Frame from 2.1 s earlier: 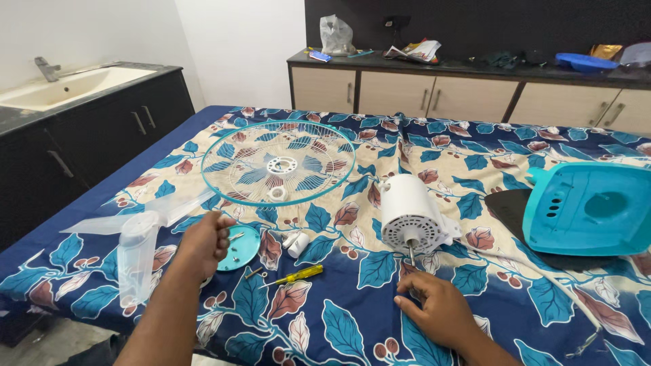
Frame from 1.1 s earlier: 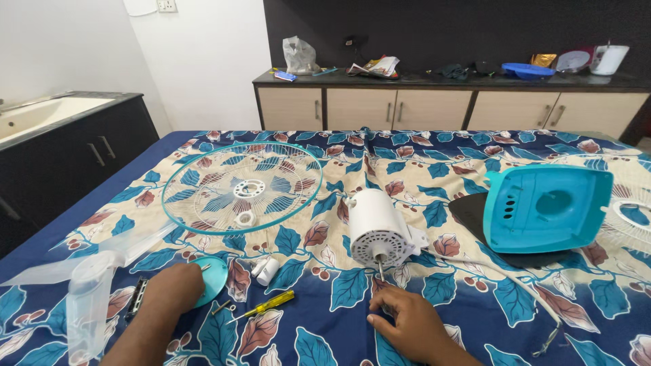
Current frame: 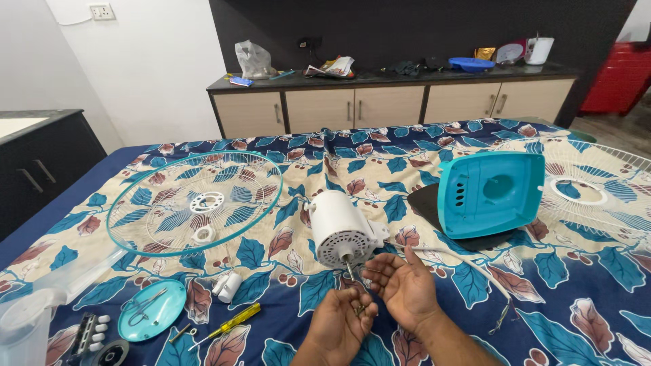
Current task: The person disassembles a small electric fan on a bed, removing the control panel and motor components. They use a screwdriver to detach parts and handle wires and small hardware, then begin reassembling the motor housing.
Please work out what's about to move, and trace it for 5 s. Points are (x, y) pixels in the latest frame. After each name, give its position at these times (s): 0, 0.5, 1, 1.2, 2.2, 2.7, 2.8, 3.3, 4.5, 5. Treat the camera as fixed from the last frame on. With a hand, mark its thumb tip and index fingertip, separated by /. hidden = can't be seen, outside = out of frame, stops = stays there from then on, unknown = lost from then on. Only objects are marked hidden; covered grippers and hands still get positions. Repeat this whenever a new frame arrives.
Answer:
small metal screws: (357, 307) (359, 307) (361, 311) (361, 311) hidden hidden (398, 286) (396, 294) hidden (389, 292)
left hand: (348, 289)/(358, 292) (324, 272)/(372, 282) (324, 271)/(368, 279) (325, 272)/(367, 280) (329, 273)/(366, 280) (353, 281)/(372, 282) (357, 281)/(375, 281) (381, 304)/(374, 277) (391, 307)/(386, 298) (382, 302)/(382, 295)
right hand: (410, 248)/(379, 260) (367, 305)/(363, 292) (364, 314)/(358, 303) (364, 313)/(361, 305) (364, 319)/(360, 310) (395, 275)/(387, 283) (405, 272)/(392, 276) (429, 264)/(383, 271) (430, 262)/(372, 278) (427, 263)/(372, 278)

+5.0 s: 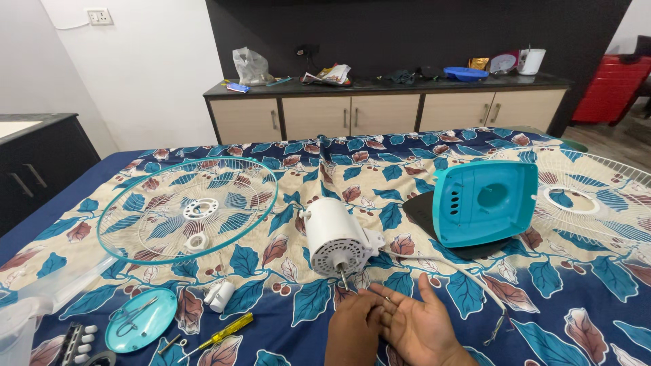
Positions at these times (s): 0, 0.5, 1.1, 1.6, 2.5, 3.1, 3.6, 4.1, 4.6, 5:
small metal screws: (387, 300) (384, 305) hidden hidden hidden hidden hidden hidden hidden (243, 303)
left hand: (379, 310)/(379, 304) (374, 313)/(380, 304) (369, 315)/(371, 302) (370, 319)/(373, 312) (367, 318)/(372, 308) (258, 293)/(253, 294) (242, 296)/(235, 295) (247, 292)/(238, 286) (258, 314)/(252, 304) (293, 330)/(294, 320)
right hand: (425, 271)/(369, 285) (431, 267)/(370, 285) (423, 266)/(366, 290) (426, 266)/(367, 290) (421, 268)/(367, 293) (387, 299)/(370, 292) (387, 299)/(371, 292) (385, 303)/(375, 293) (388, 297)/(382, 300) (388, 296)/(382, 302)

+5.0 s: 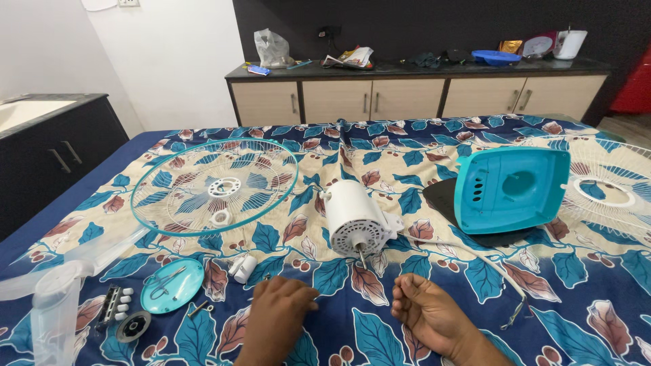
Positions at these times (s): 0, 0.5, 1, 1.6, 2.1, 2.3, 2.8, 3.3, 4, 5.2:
left hand: (313, 305)/(314, 296) (375, 335)/(369, 316) (377, 265)/(361, 270) (359, 253)/(351, 266) (360, 254)/(349, 269) (360, 255)/(349, 269) (359, 254)/(348, 269) (361, 260)/(352, 270) (365, 267)/(349, 257) (363, 269)/(350, 261)
right hand: (407, 280)/(400, 285) (404, 283)/(399, 283) (401, 288)/(394, 285) (377, 265)/(391, 236) (357, 256)/(367, 219) (364, 255)/(368, 220) (369, 251)/(379, 225) (378, 249)/(385, 225) (371, 254)/(385, 223) (378, 254)/(391, 229)

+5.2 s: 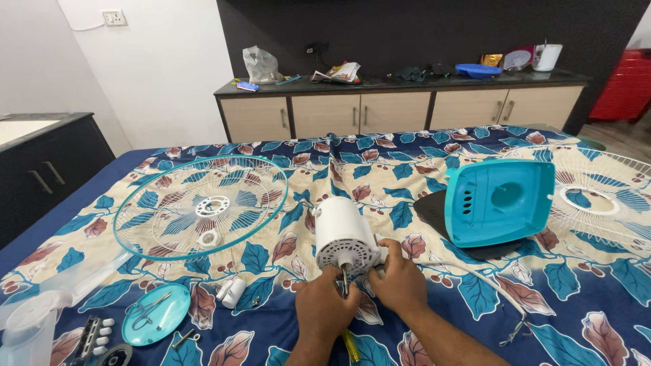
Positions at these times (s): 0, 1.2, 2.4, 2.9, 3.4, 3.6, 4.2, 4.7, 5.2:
left hand: (355, 287)/(341, 279) (358, 283)/(344, 283) (355, 285)/(344, 278) (354, 276)/(344, 277) (345, 263)/(354, 273) (340, 261)/(352, 268) (344, 269)/(350, 278) (340, 262)/(347, 276) (344, 272)/(362, 281)
right hand: (370, 271)/(382, 243) (365, 269)/(381, 242) (363, 266)/(371, 238) (363, 268)/(375, 245) (354, 279)/(370, 234) (350, 284)/(369, 236) (367, 272)/(357, 239) (361, 280)/(355, 243) (373, 268)/(355, 241)

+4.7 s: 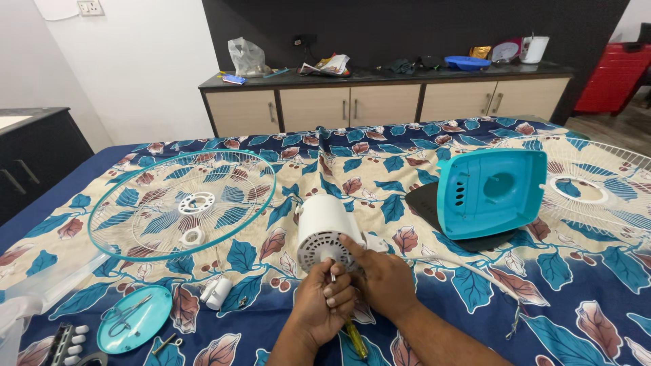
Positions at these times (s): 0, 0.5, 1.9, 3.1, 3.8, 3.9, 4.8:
left hand: (328, 258)/(335, 272) (332, 268)/(350, 276) (337, 263)/(341, 275) (331, 259)/(310, 260) (332, 270)/(325, 249) (332, 267)/(327, 252) (345, 264)/(332, 267)
right hand: (349, 275)/(343, 238) (362, 263)/(342, 235) (351, 261)/(363, 235) (345, 270)/(358, 224) (355, 263)/(364, 223) (353, 263)/(364, 223) (365, 260)/(371, 225)

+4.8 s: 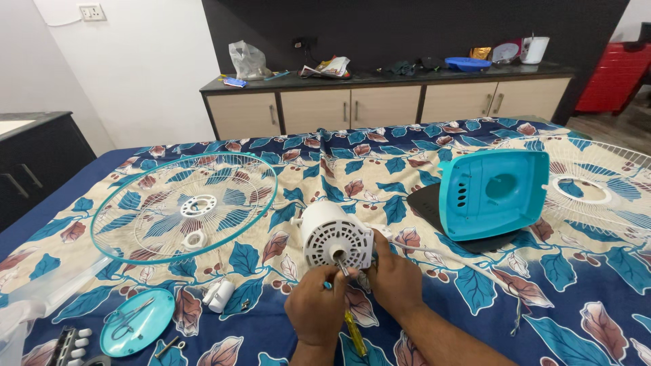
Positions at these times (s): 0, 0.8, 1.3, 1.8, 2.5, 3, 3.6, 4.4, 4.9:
left hand: (349, 268)/(336, 272) (351, 267)/(339, 273) (345, 270)/(339, 266) (347, 270)/(340, 266) (346, 263)/(316, 230) (333, 261)/(309, 245) (330, 256)/(316, 252) (339, 260)/(333, 261) (340, 265)/(339, 262)
right hand: (369, 264)/(376, 229) (341, 284)/(358, 235) (346, 275)/(361, 232) (344, 277)/(362, 235) (344, 274)/(360, 232) (352, 267)/(362, 235) (352, 268)/(355, 236) (339, 283)/(350, 244) (347, 279)/(350, 239)

